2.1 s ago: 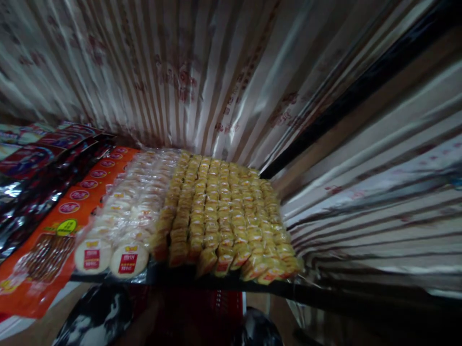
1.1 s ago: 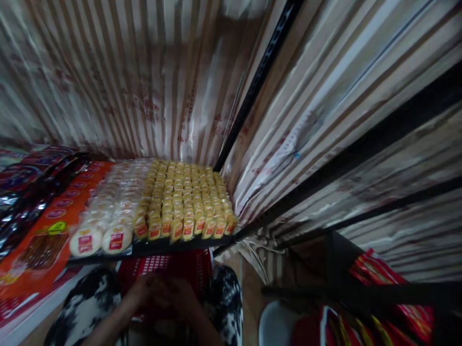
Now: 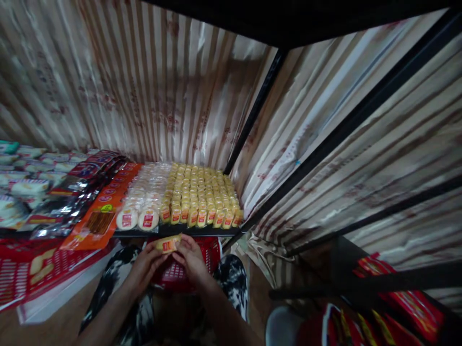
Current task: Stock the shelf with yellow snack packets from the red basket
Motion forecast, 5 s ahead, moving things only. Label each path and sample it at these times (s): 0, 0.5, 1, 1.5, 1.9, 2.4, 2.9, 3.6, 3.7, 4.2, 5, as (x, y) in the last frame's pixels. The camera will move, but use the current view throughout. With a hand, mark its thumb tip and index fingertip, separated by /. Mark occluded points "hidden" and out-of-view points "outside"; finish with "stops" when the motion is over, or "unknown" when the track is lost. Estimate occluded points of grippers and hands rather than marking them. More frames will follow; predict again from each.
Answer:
yellow snack packet with red label: (167, 245) (163, 241) (164, 230) (165, 228) (164, 218) (167, 217) stops
left hand: (163, 250)/(163, 244) (161, 245)/(161, 236) (162, 233)/(161, 228) (162, 232)/(162, 225) (161, 221)/(159, 216) (163, 219)/(160, 213) (163, 219)/(161, 207) (165, 216)/(165, 206) (166, 215)/(162, 203) (164, 217)/(159, 205) (166, 217)/(162, 207)
right hand: (177, 242)/(179, 238) (166, 236)/(161, 228) (162, 209)/(161, 208) (163, 206)/(161, 203) (183, 220)/(175, 216) (192, 239)/(184, 235) (184, 237)/(176, 229) (182, 233)/(180, 215) (181, 233)/(179, 214) (179, 235)/(178, 215) (175, 233)/(176, 215)

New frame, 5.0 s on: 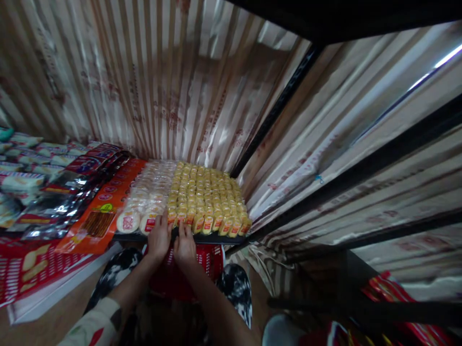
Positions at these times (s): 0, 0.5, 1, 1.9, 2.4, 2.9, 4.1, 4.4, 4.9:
left hand: (170, 222)/(166, 211) (170, 223)/(165, 211) (175, 234)/(176, 225) (174, 239)/(182, 226) (172, 239)/(183, 224) (173, 238)/(183, 224) (173, 241)/(180, 226) (174, 241)/(182, 231) (179, 241)/(182, 228)
right hand: (178, 240)/(180, 220) (178, 237)/(181, 221) (184, 232)/(178, 221) (161, 200)/(166, 196) (162, 197)/(168, 189) (163, 192)/(170, 186) (178, 233)/(173, 219) (183, 236)/(176, 222) (179, 212)/(179, 197)

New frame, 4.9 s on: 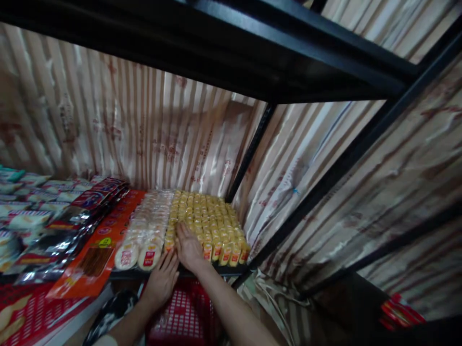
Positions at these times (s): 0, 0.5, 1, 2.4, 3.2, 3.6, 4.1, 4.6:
left hand: (178, 273)/(181, 258) (176, 268)/(182, 252) (174, 266)/(182, 251) (182, 266)/(183, 253) (177, 268)/(181, 253) (174, 273)/(181, 257) (171, 275)/(178, 260) (190, 276)/(195, 259)
right hand: (178, 240)/(178, 225) (166, 222)/(176, 214) (166, 216)/(177, 208) (171, 200)/(180, 194) (205, 249)/(199, 240) (200, 274)/(192, 257) (201, 272)/(194, 256) (202, 276)/(196, 253)

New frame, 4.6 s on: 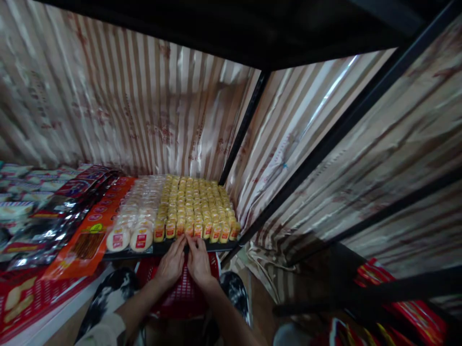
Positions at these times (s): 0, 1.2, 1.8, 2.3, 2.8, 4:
left hand: (181, 254)/(187, 239) (184, 253)/(189, 237) (190, 251)/(190, 236) stops
right hand: (193, 253)/(186, 234) (194, 252)/(188, 235) (197, 248)/(191, 235) (198, 233)/(192, 222) (181, 214)/(184, 205) (177, 195)/(182, 190)

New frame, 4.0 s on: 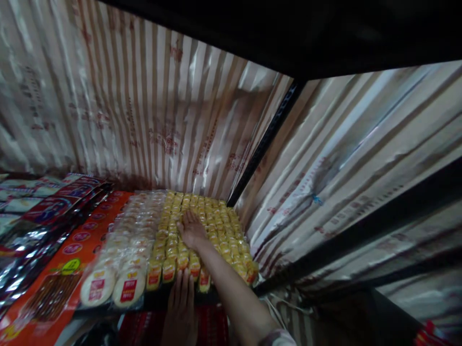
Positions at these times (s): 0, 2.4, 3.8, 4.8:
left hand: (189, 305)/(195, 279) (196, 298)/(198, 277) (181, 313)/(192, 283) (215, 309)/(222, 288)
right hand: (179, 223)/(185, 213) (185, 199)/(191, 196) (217, 310)/(209, 286) (231, 310)/(224, 290)

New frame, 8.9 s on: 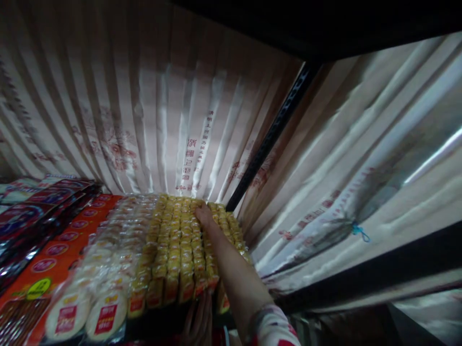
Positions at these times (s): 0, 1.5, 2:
left hand: (212, 323)/(213, 299) (206, 333)/(214, 305) (205, 334)/(214, 304)
right hand: (198, 207)/(197, 203) (210, 224)/(207, 230) (214, 230)/(210, 236)

